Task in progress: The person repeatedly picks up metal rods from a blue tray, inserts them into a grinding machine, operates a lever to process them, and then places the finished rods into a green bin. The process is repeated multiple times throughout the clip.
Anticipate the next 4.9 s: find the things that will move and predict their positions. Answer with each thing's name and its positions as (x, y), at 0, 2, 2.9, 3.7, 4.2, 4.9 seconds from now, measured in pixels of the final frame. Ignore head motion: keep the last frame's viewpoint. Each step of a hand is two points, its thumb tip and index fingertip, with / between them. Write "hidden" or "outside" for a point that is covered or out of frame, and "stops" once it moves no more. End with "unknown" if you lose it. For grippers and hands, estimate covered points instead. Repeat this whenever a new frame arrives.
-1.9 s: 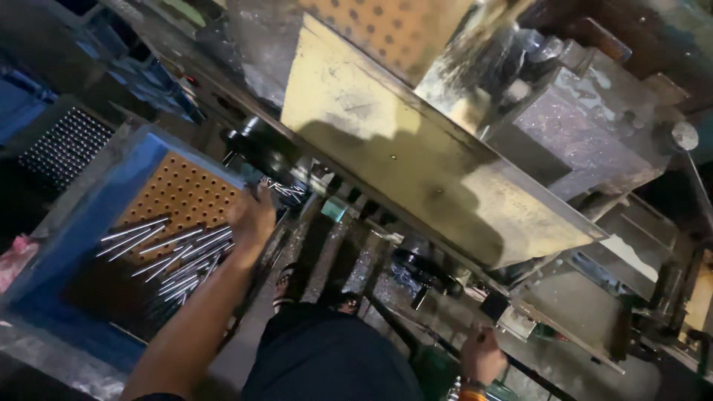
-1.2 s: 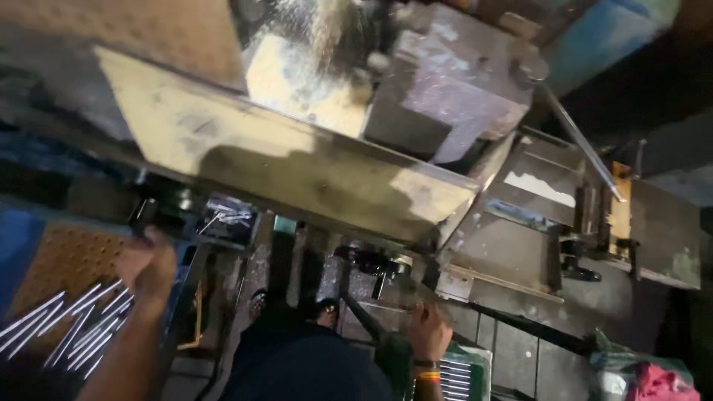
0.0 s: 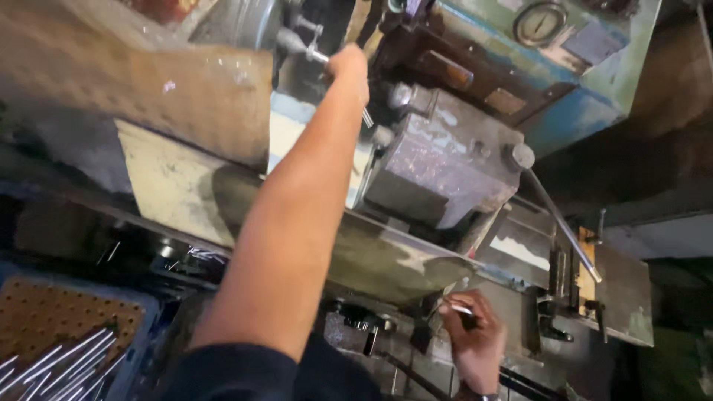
steel rod: (340, 67) (298, 68) outside outside outside outside
steel rod: (362, 110) (346, 72) hidden hidden hidden hidden
small metal clamp: (313, 53) (277, 55) outside hidden hidden hidden
thin hex key: (457, 307) hidden hidden hidden hidden outside
left hand: (353, 43)/(354, 56) (301, 48)/(286, 50) outside outside outside outside
right hand: (461, 306)/(460, 304) (426, 366)/(436, 373) outside outside outside outside

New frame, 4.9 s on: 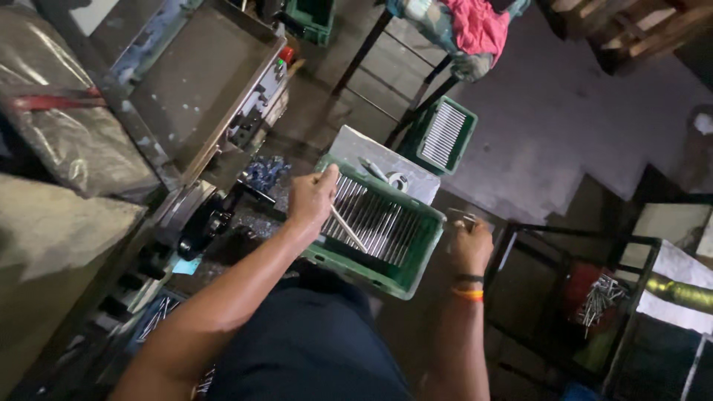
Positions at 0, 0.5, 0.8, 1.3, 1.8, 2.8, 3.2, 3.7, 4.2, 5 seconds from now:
steel rod: (346, 228) (347, 218) (347, 211) (348, 200) (363, 184) hidden hidden hidden hidden hidden
small metal clamp: hidden (358, 205) (362, 204) (339, 168) (176, 216) outside outside outside outside outside
flat metal snap gauge: (459, 221) (433, 209) (433, 209) (433, 209) (433, 209) hidden hidden hidden hidden hidden
thin hex key: (459, 212) (413, 213) (374, 214) hidden hidden (130, 358) hidden hidden hidden outside
left hand: (338, 166)/(335, 197) (379, 199)/(363, 209) (378, 196)/(358, 203) (332, 137)/(338, 158) (147, 198)/(168, 215) outside outside outside outside outside
right hand: (458, 221)/(462, 217) (407, 206)/(396, 206) (377, 198)/(369, 214) (356, 190)/(365, 188) (360, 195)/(374, 177) (133, 367)/(125, 354) outside outside outside outside

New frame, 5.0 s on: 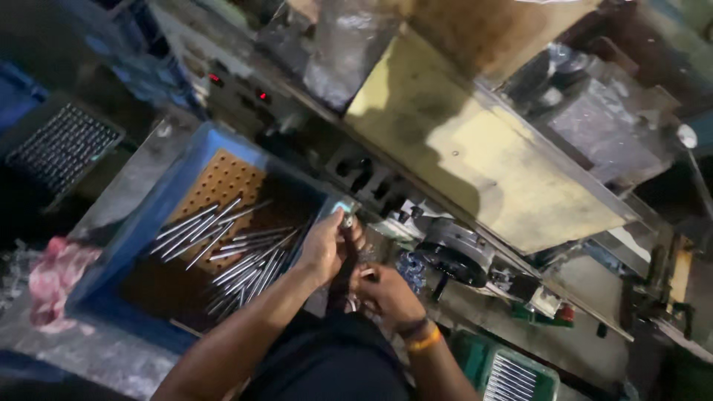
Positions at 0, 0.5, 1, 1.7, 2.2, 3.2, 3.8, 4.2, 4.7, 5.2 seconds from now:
steel rod: hidden hidden hidden outside (494, 18) (470, 16) (471, 19) (446, 1) (621, 123) (514, 370)
steel rod: (346, 226) hidden hidden (618, 23) (571, 26) outside outside outside outside hidden
small metal clamp: (346, 222) (406, 238) hidden hidden hidden outside outside outside outside hidden
small metal clamp: hidden hidden hidden outside outside (450, 4) outside outside (669, 70) (534, 363)
long steel lever: (702, 187) (702, 187) (702, 187) (702, 187) (668, 193) (672, 182) (672, 178) (689, 179) (689, 179) hidden
thin hex key: (368, 273) (428, 241) (488, 268) (602, 258) (648, 232) hidden hidden hidden hidden hidden
left hand: (342, 204)/(350, 225) (404, 217)/(399, 243) (503, 281)/(474, 278) outside (488, 35)/(481, 31) outside outside outside (663, 85)/(652, 96) (549, 382)/(531, 379)
right hand: (351, 279)/(351, 279) (437, 240)/(424, 247) (497, 263)/(496, 280) (585, 256)/(589, 252) (659, 234)/(680, 228) (655, 226)/(680, 224) (647, 240)/(690, 235) (494, 315)/(498, 310) (483, 306)/(494, 301) outside

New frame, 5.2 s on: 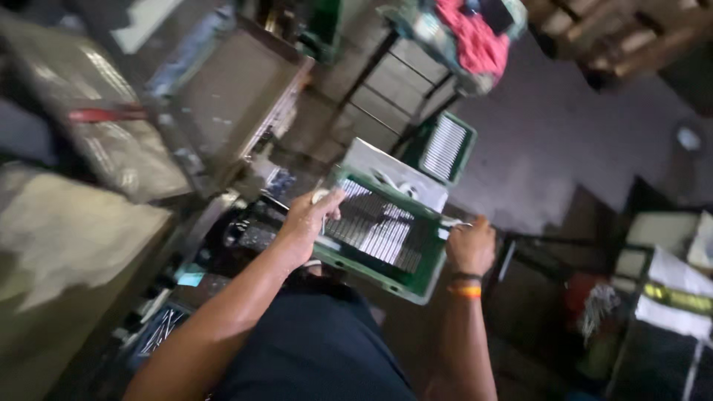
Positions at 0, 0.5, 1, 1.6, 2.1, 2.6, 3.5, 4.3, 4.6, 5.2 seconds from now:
steel rod: (323, 223) (386, 253) (382, 249) (377, 241) (364, 246) (360, 236) (353, 217) (360, 230) hidden hidden
small metal clamp: (320, 197) hidden hidden hidden hidden (370, 222) (340, 191) (322, 198) (284, 212) (148, 369)
flat metal snap gauge: (450, 227) (392, 224) (381, 221) (419, 235) (459, 230) (442, 221) (442, 221) (442, 221) (442, 221) hidden
thin hex key: hidden hidden hidden hidden (463, 220) hidden hidden hidden hidden (254, 265)
left hand: (338, 196)/(335, 208) (374, 195)/(372, 224) (373, 186)/(371, 215) (367, 183)/(362, 214) (355, 189)/(353, 215) (388, 215)/(378, 228) (340, 166)/(340, 184) (318, 174)/(318, 193) (275, 195)/(278, 210) (116, 366)/(138, 370)
right hand: (460, 226)/(469, 217) (395, 231)/(394, 225) (379, 228)/(376, 223) (412, 242)/(409, 234) (462, 232)/(463, 229) (427, 220)/(421, 219) (361, 217)/(367, 216) (356, 241)/(369, 231) (345, 235)/(356, 230) (249, 274)/(252, 262)

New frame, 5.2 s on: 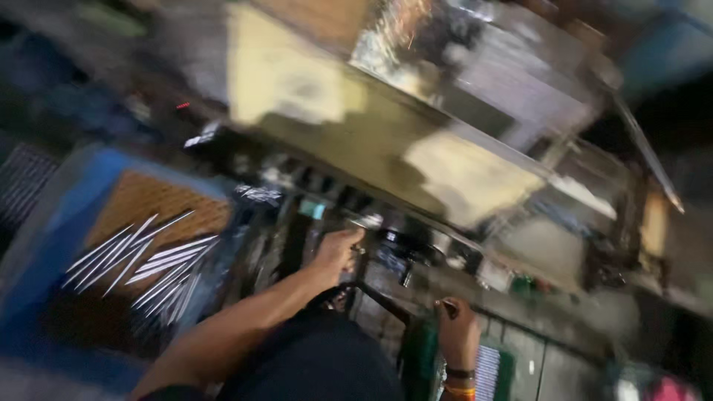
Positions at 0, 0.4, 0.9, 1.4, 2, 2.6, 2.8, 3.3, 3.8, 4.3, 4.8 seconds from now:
steel rod: hidden hidden (162, 255) (201, 252) (251, 253) (305, 254) (323, 254) (369, 135) (405, 45) (410, 46) (401, 9)
small metal clamp: (356, 252) (212, 277) (138, 288) (185, 239) (260, 247) (335, 281) hidden hidden hidden hidden outside
long steel lever: (646, 153) (646, 153) (646, 153) (646, 153) (646, 153) (646, 153) (646, 153) (646, 153) (646, 153) (592, 150) (587, 140)
thin hex key: (446, 305) (265, 257) hidden hidden hidden (349, 271) (370, 286) (477, 267) (532, 232) (583, 200) (585, 198)
left hand: (359, 232)/(356, 245) (187, 259)/(211, 270) (113, 288)/(126, 280) (175, 246)/(180, 237) (260, 220)/(266, 234) (333, 277)/(321, 283) (360, 298)/(335, 291) (436, 79)/(433, 96) outside outside/(394, 8) (363, 11)/(370, 4)
right hand: (438, 303)/(444, 302) (260, 260)/(260, 251) (179, 264)/(187, 257) (219, 262)/(211, 253) (294, 255)/(291, 252) (358, 265)/(351, 277) (378, 276)/(372, 290) (483, 265)/(473, 280) (556, 241)/(558, 222) (590, 204)/(609, 200) (590, 198)/(615, 196)

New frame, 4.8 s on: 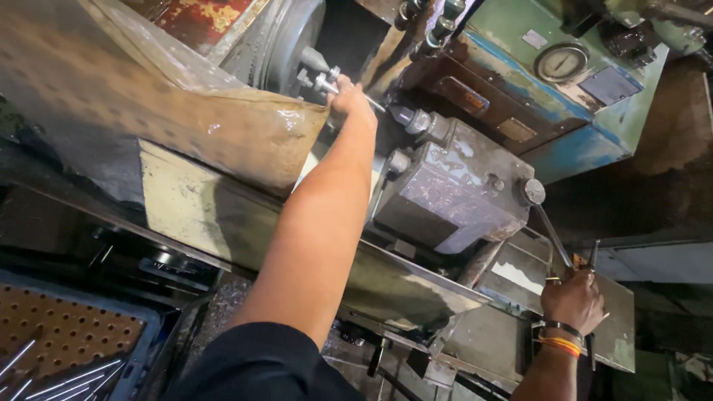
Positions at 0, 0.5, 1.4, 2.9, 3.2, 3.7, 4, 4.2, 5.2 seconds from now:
steel rod: (343, 98) (341, 89) hidden outside outside outside outside outside outside
small metal clamp: (321, 82) (318, 79) hidden hidden hidden hidden hidden outside outside
long steel lever: (555, 239) (552, 236) (576, 229) hidden hidden hidden hidden hidden hidden
left hand: (329, 98)/(335, 91) (337, 68)/(337, 67) (455, 63)/(454, 69) outside outside outside outside outside outside
right hand: (557, 280)/(579, 278) (557, 293)/(583, 286) (410, 381)/(420, 368) outside outside outside outside outside outside

